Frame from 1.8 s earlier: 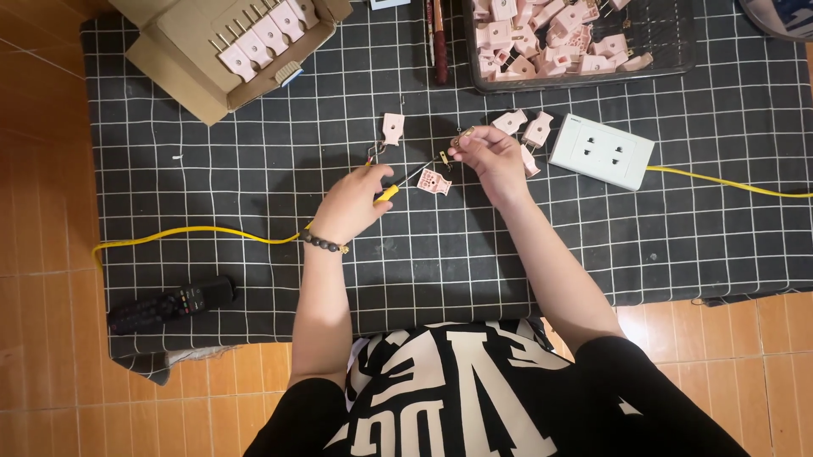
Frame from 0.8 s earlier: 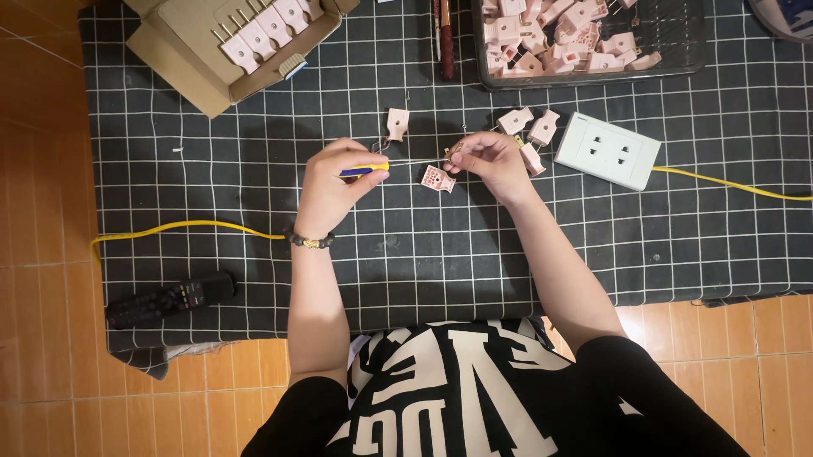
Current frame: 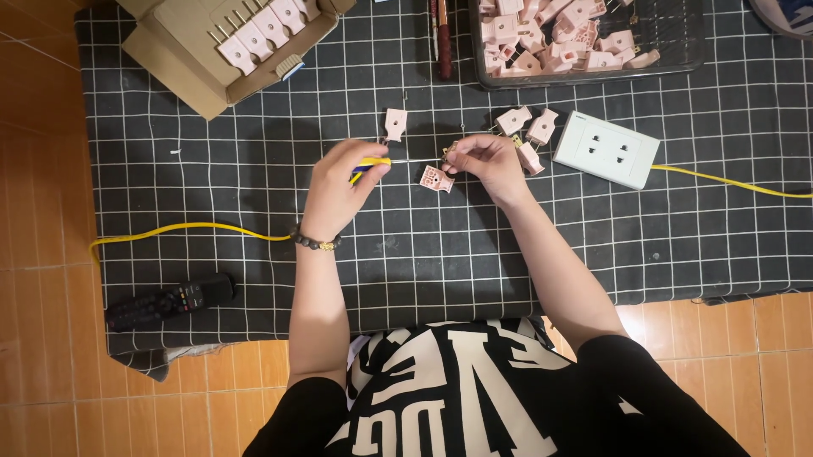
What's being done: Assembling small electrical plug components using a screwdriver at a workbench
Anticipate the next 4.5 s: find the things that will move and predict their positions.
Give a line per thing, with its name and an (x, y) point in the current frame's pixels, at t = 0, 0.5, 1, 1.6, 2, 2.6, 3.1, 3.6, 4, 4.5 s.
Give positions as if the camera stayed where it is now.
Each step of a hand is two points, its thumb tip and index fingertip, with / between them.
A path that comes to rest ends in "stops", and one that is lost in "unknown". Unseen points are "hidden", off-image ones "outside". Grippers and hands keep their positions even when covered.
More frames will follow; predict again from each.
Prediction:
yellow and blue screwdriver: (381, 163) (382, 161) (389, 154) (435, 149) stops
yellow cable with stripped end: (210, 225) (210, 225) (210, 225) (214, 217) (220, 214) (225, 215) stops
brass plug pin: (447, 154) (448, 153) (462, 135) (458, 135) (449, 143) (437, 157) (435, 159) stops
left hand: (385, 163)/(386, 150) (381, 161)/(388, 142) (391, 159)/(390, 146) (373, 155)/(367, 154) (415, 161)/(419, 158) (423, 167)/(423, 164) (423, 168)/(422, 165) (420, 167)/(422, 162) (414, 164)/(417, 162) (421, 168)/(424, 163)
right hand: (445, 156)/(451, 152) (447, 154)/(453, 150) (458, 139)/(462, 137) (461, 133)/(460, 133) (452, 144)/(451, 143) (437, 161)/(437, 158) (432, 164)/(435, 156) (428, 173)/(431, 166) (434, 163)/(436, 159) (430, 166)/(432, 161)

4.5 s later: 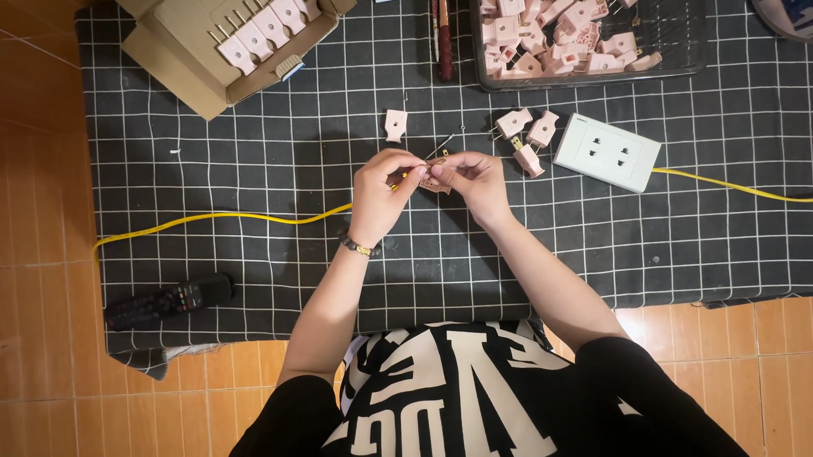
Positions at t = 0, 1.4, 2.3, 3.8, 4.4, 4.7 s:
left hand: (421, 168)/(424, 164) (421, 170)/(423, 166) (417, 171)/(421, 172) (410, 164)/(413, 156) (420, 174)/(408, 132) (418, 173)/(409, 132)

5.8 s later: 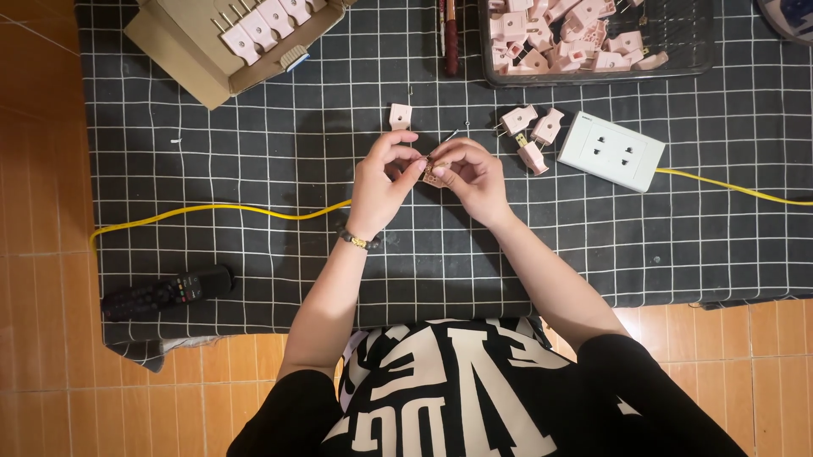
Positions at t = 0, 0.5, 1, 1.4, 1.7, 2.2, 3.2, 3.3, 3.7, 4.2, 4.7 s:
yellow and blue screwdriver: (447, 138) (447, 138) (411, 172) (406, 167) (374, 149) (377, 154) (378, 158) (377, 157) (383, 153) (375, 157) (368, 159)
yellow cable with stripped end: (224, 206) (223, 205) (228, 193) (231, 187) (231, 189) (229, 191) (229, 192) (229, 193) (230, 195) (227, 205) (227, 202)
brass plug pin: (432, 164) (429, 161) (445, 139) (447, 135) (447, 135) (446, 140) (444, 146) (443, 145) (444, 149) (438, 153) (438, 152)
left hand: (422, 162)/(415, 137) (418, 165)/(411, 145) (405, 196)/(412, 168) (392, 179)/(406, 159) (376, 150)/(374, 141) (377, 150)/(375, 147) (367, 146)/(372, 154) (365, 145)/(369, 155) (383, 156)/(384, 146) (372, 152)/(371, 150) (366, 153)/(365, 151)
right hand: (433, 167)/(437, 165) (433, 163)/(434, 159) (447, 142)/(449, 140) (452, 137)/(454, 136) (451, 137)/(452, 136) (448, 141)/(450, 139) (448, 146)/(449, 143) (447, 148)/(448, 145) (445, 151)/(446, 149) (437, 155)/(438, 151) (438, 155)/(441, 151)

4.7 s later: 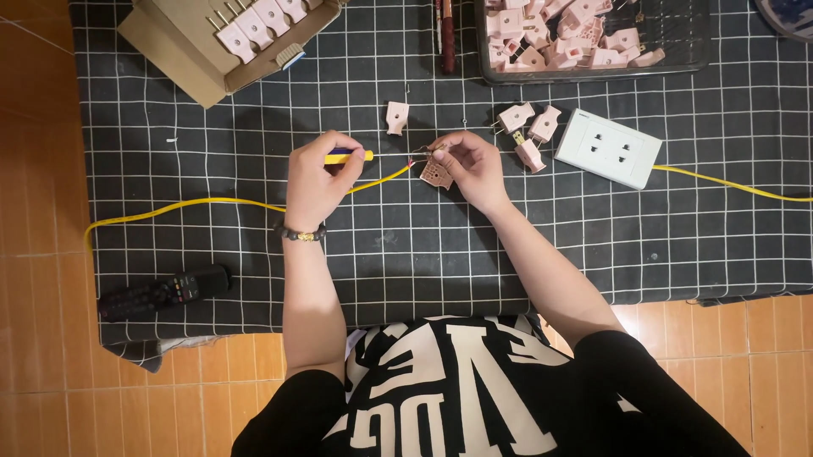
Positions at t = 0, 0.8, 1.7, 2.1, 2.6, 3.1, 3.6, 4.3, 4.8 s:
yellow and blue screwdriver: (365, 156) (366, 156) (369, 162) (371, 161) (344, 138) (333, 141) (327, 146) stops
left hand: (363, 151)/(362, 149) (365, 155)/(366, 152) (367, 151)/(368, 140) (366, 152)/(365, 122) (342, 139)/(344, 121) (349, 138)/(345, 130) (412, 159)/(412, 154) (400, 145)/(403, 141) (413, 152)/(415, 147)
right hand: (435, 153)/(437, 148) (436, 152)/(437, 148) (437, 153)/(438, 151) (438, 152)/(440, 147) (435, 149)/(438, 144) (438, 149)/(440, 146) (435, 153)/(441, 151) (464, 157)/(460, 148) (456, 173)/(459, 157)

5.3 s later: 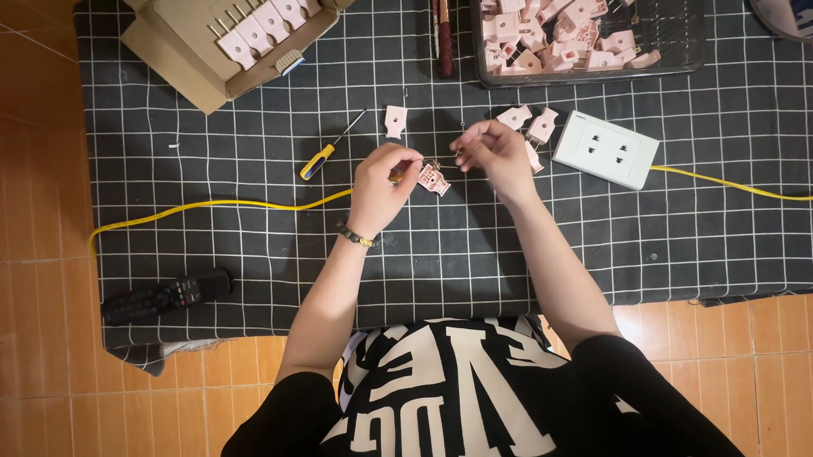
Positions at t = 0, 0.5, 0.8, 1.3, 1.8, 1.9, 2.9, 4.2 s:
yellow and blue screwdriver: (328, 151) (328, 151) (328, 151) (328, 151) (328, 151) (328, 151) (328, 151) (378, 161)
brass plug pin: (434, 165) (440, 172) (439, 173) (438, 177) (438, 181) (439, 180) hidden (451, 166)
brass plug pin: (459, 150) (453, 142) (443, 153) (438, 161) (438, 166) (439, 165) (438, 154) (447, 146)
left hand: (419, 163)/(422, 158) (424, 167)/(427, 162) (424, 167)/(426, 162) (427, 168)/(427, 162) (426, 169)/(428, 166) (426, 169)/(428, 168) (386, 152)/(387, 149) (383, 163)/(383, 155)
right hand: (464, 136)/(461, 136) (455, 143)/(452, 136) (448, 151)/(448, 145) (441, 163)/(442, 153) (436, 173)/(438, 161) (436, 173)/(439, 162) (435, 151)/(435, 148) (449, 144)/(446, 139)

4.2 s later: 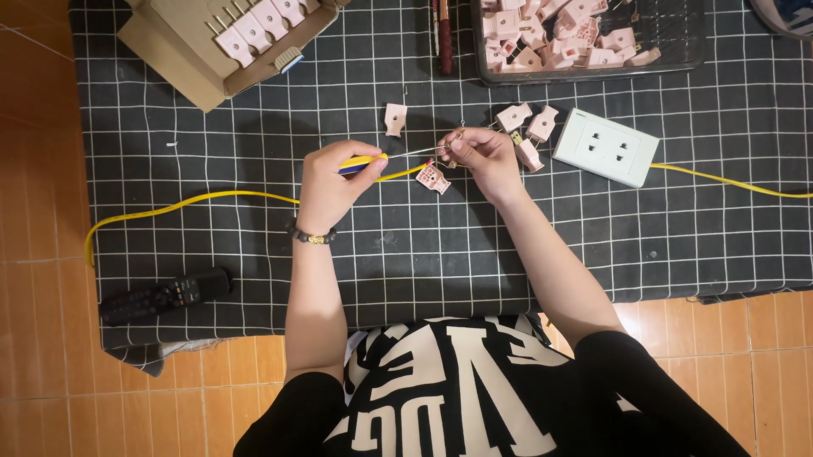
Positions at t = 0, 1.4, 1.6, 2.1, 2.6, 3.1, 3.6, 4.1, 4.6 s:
yellow and blue screwdriver: (379, 159) (381, 161) (381, 159) (380, 162) (383, 159) (383, 156) (385, 158) (333, 137) (338, 143)
left hand: (384, 160)/(383, 153) (384, 158)/(385, 153) (384, 158)/(387, 148) (378, 152)/(378, 134) (380, 154)/(380, 127) (381, 152)/(382, 123) (380, 153)/(389, 138) (334, 143)/(327, 130) (413, 169)/(415, 161)

